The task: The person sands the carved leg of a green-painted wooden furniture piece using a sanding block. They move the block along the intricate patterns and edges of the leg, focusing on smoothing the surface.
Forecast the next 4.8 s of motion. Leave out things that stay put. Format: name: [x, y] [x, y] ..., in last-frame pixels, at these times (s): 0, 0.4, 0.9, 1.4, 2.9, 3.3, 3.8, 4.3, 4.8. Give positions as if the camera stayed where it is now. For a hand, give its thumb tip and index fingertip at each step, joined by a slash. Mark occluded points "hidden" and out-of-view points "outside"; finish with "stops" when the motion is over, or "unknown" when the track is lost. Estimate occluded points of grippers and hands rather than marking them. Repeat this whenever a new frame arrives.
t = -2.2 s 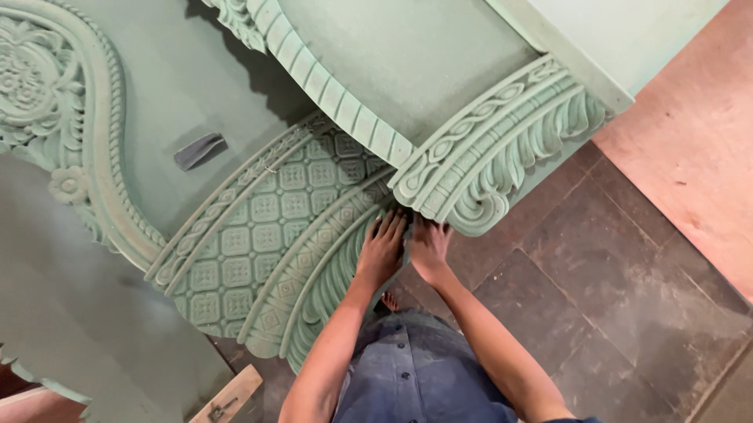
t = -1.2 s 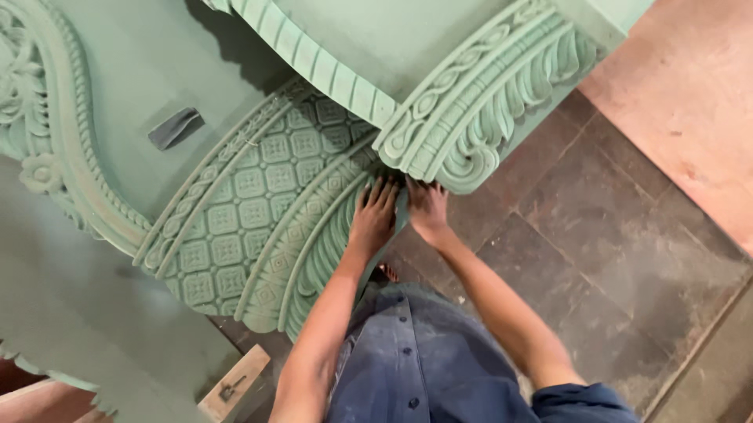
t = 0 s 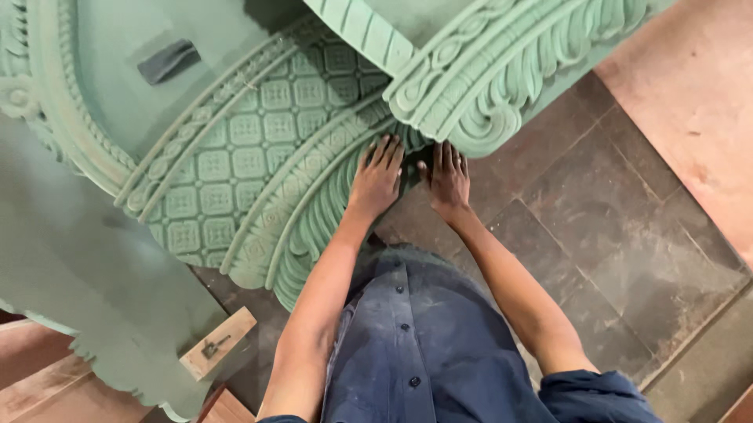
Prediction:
left hand: [396, 174]/[399, 149] [399, 179]/[397, 153] [396, 175]/[398, 149] [393, 178]/[395, 146] [393, 173]/[391, 137] [392, 174]/[391, 138] [393, 167]/[388, 134] [393, 169]/[389, 135] [384, 165]/[385, 132]
right hand: [423, 169]/[441, 145] [410, 148]/[421, 136] [420, 139]/[424, 116] [425, 140]/[425, 126] [431, 127]/[431, 112] [431, 122]/[434, 106] [423, 141]/[430, 123] [415, 149]/[421, 132] [408, 141]/[416, 127]

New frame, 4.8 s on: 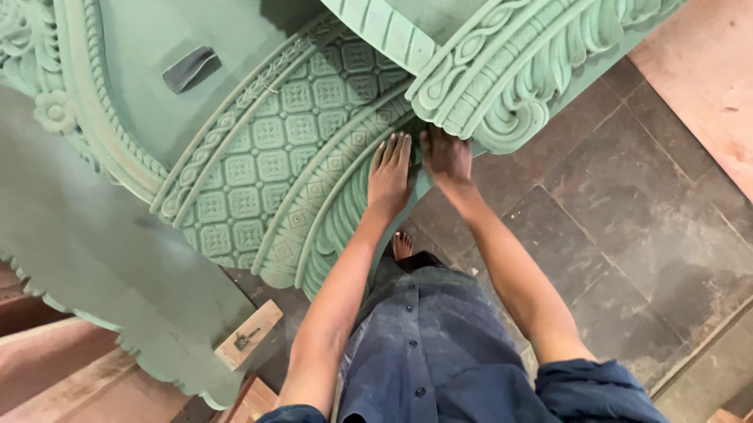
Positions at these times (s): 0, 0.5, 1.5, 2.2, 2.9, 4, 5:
small dark sandpaper piece: hidden [433, 142] [408, 140] [407, 120] hidden [358, 191] [373, 188]
left hand: [402, 171]/[405, 138] [395, 185]/[396, 156] [347, 225]/[332, 203] [342, 226]/[327, 203] [332, 268]/[304, 248] stops
right hand: [427, 148]/[435, 132] [411, 156]/[419, 128] [375, 165]/[387, 138] [379, 150]/[388, 123] [348, 215]/[327, 192] [382, 218]/[361, 188] [369, 213]/[373, 185]

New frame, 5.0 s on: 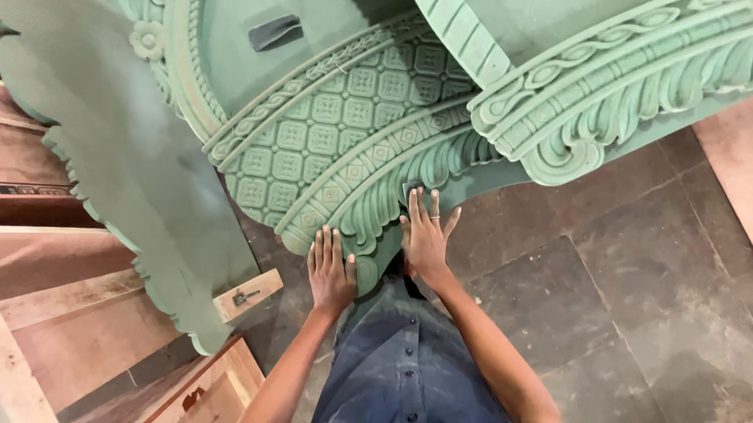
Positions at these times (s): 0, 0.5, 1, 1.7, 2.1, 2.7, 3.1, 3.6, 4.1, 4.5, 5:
small dark sandpaper piece: [413, 192] [407, 168] [414, 191] [434, 169] [453, 189] hidden hidden hidden hidden hidden hidden
left hand: [350, 259]/[334, 233] [353, 257]/[336, 232] [355, 259]/[338, 234] [358, 259]/[340, 233] [359, 258]/[342, 232] [358, 257]/[342, 231] [357, 258]/[340, 232] [352, 260]/[336, 235] [347, 262]/[335, 236] [326, 276]/[333, 264] [322, 271]/[340, 258]
right hand: [402, 214]/[414, 188] [392, 208]/[413, 174] [411, 222]/[417, 190] [432, 200]/[434, 168] [446, 212]/[439, 184] [451, 202]/[441, 169] [414, 226]/[398, 191] [401, 212]/[380, 190] [373, 251]/[353, 226] [362, 304]/[345, 279] [349, 288]/[357, 254]

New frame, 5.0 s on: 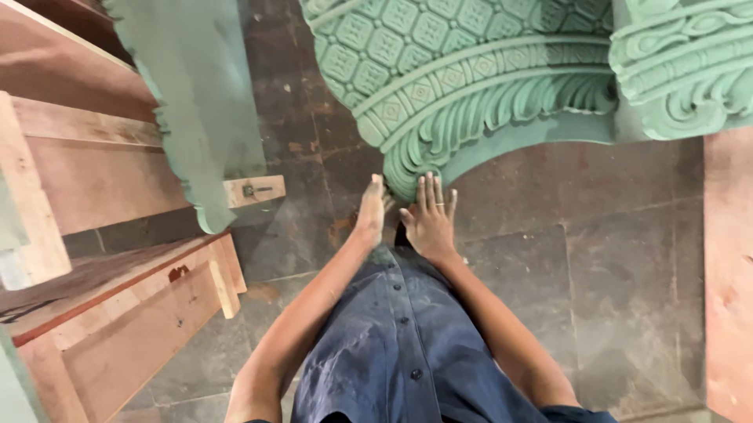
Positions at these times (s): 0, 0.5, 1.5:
left hand: [374, 178]/[388, 175] [365, 184]/[373, 180] [426, 221]/[415, 186]
right hand: [403, 199]/[422, 167] [385, 207]/[392, 174] [438, 153]/[426, 119]

